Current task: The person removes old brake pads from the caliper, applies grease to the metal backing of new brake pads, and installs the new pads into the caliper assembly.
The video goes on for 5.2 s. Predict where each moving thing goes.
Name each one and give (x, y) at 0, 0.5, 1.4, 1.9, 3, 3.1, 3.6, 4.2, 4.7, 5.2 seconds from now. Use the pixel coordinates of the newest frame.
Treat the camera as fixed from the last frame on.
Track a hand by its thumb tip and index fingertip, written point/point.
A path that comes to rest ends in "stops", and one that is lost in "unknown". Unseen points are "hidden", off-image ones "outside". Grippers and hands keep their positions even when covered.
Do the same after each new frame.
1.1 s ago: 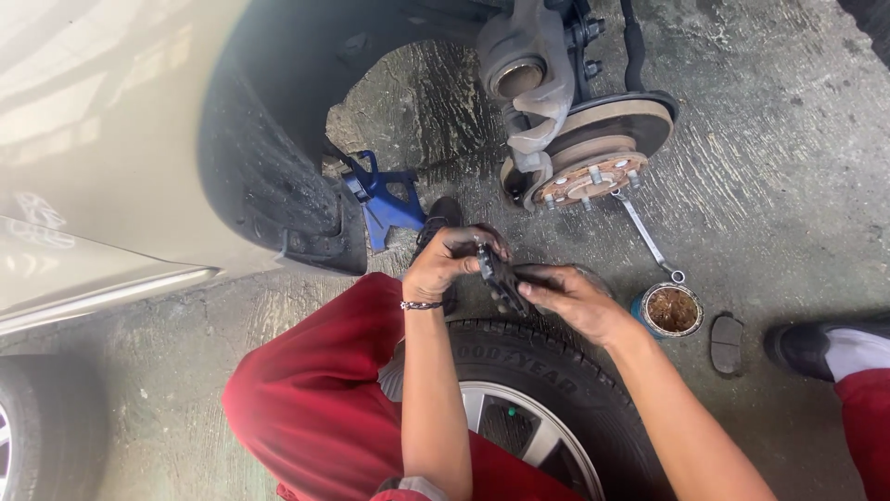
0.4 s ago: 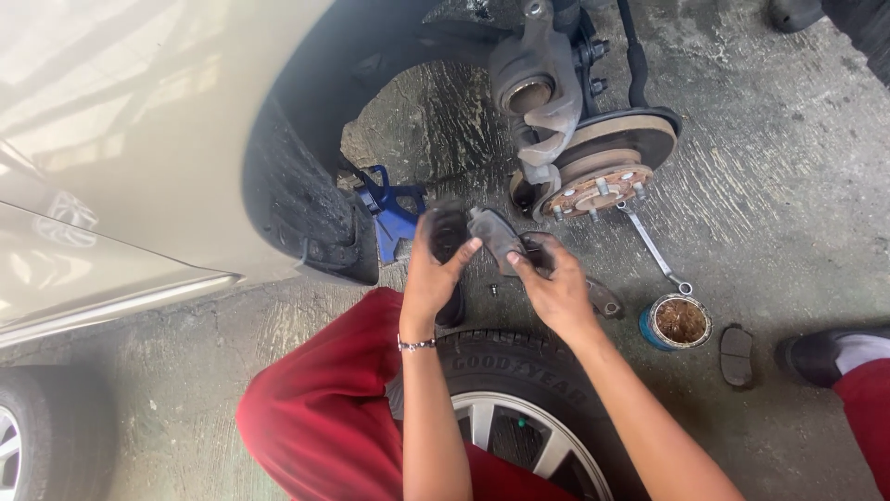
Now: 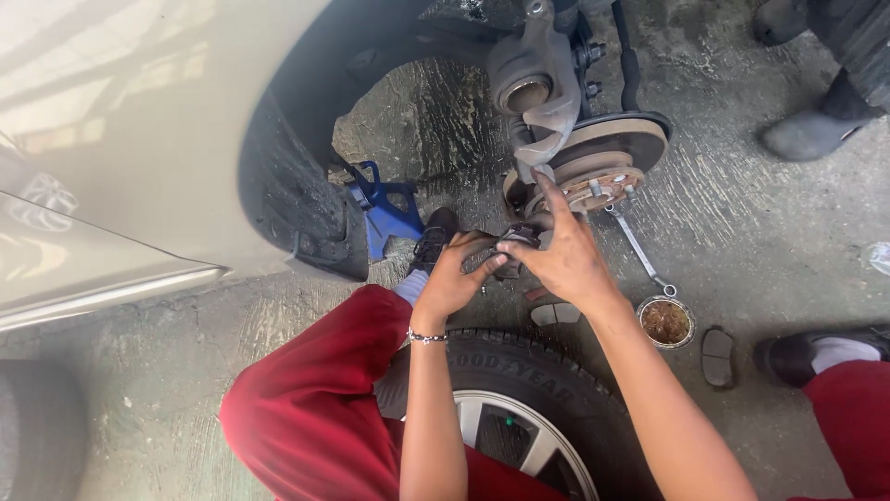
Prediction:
dark brake pad with metal backing: (515, 246) (511, 214) (501, 194) (512, 197) (524, 202) (517, 204) (524, 202) (526, 195) (526, 199) (526, 192)
left hand: (507, 267)/(498, 239) (510, 225)/(496, 208) (505, 207)/(488, 191) (513, 209)/(499, 192) (518, 209)/(513, 192) (516, 214)/(509, 198) (520, 210)/(512, 189) (527, 204)/(516, 184) (525, 204)/(520, 191) (528, 197)/(495, 159)
right hand: (504, 248)/(541, 171) (551, 233)/(597, 199) (581, 240)/(619, 214) (577, 241)/(613, 217) (524, 220)/(528, 194) (526, 226)/(531, 199) (519, 239)/(535, 197) (526, 247)/(540, 190) (526, 242)/(546, 190) (522, 256)/(545, 198)

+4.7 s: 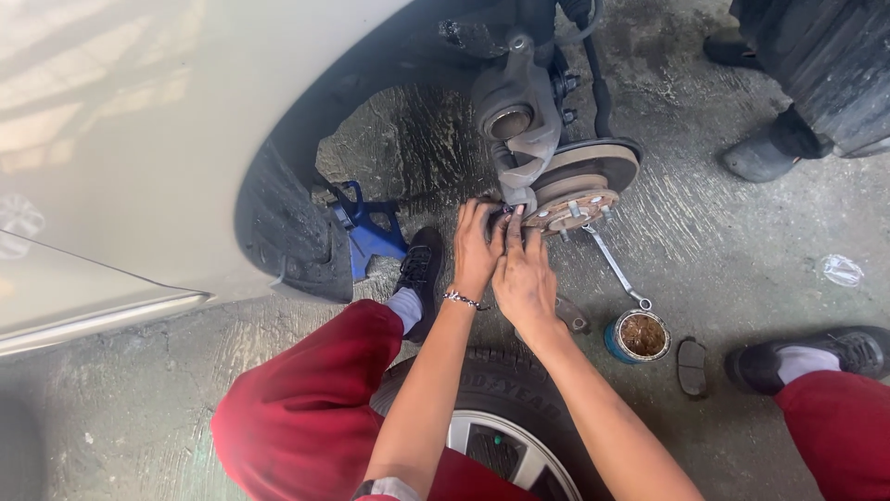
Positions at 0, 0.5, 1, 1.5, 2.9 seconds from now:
dark brake pad with metal backing: (503, 216) (503, 209) (503, 208) (515, 201) (519, 189)
left hand: (502, 221)/(497, 208) (505, 214)/(473, 179) (503, 212)/(481, 189) (513, 223)/(495, 182) (524, 194)/(508, 167)
right hand: (504, 256)/(522, 207) (501, 269)/(521, 215) (504, 317)/(521, 272) (518, 326)/(527, 293) (514, 317)/(523, 292)

